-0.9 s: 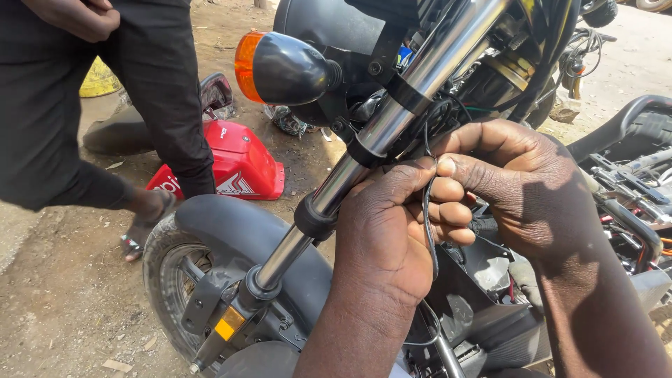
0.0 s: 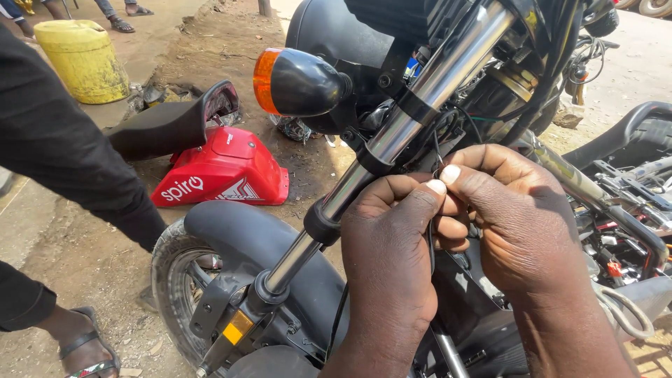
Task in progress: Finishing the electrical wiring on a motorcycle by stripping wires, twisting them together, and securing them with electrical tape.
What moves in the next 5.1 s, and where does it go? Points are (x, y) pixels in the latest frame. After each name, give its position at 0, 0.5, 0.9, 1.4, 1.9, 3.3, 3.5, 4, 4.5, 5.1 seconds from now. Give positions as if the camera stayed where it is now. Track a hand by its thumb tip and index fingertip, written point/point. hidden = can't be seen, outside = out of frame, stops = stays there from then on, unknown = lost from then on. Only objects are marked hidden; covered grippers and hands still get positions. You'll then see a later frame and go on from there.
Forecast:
thin black electrical wires: (436, 194) (433, 170) (428, 172) (435, 170) (441, 167) (435, 179) (434, 177) stops
left hand: (438, 185)/(443, 197) (423, 180)/(426, 180) (417, 176)/(425, 177) (435, 178)/(432, 195) (434, 179)/(435, 165) (424, 175)/(435, 178) (428, 175)/(440, 177) (432, 181)/(441, 188) (437, 182)/(443, 191) (430, 179)/(429, 210)
right hand: (448, 169)/(450, 176) (445, 167)/(441, 177) (440, 184)/(426, 173) (437, 181)/(439, 182) (446, 180)/(437, 156) (444, 167)/(433, 163) (442, 164)/(432, 161) (449, 161)/(439, 159) (452, 161)/(440, 163) (444, 162)/(436, 187)

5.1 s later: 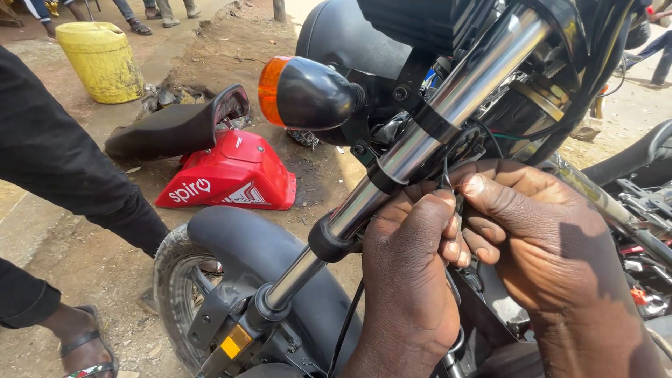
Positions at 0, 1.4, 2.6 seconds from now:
thin black electrical wires: (452, 191) (452, 191) (465, 196)
left hand: (449, 198)/(447, 233) (453, 208)/(457, 212) (463, 203)/(466, 197)
right hand: (466, 180)/(454, 207) (463, 185)/(466, 199) (473, 185)/(471, 209)

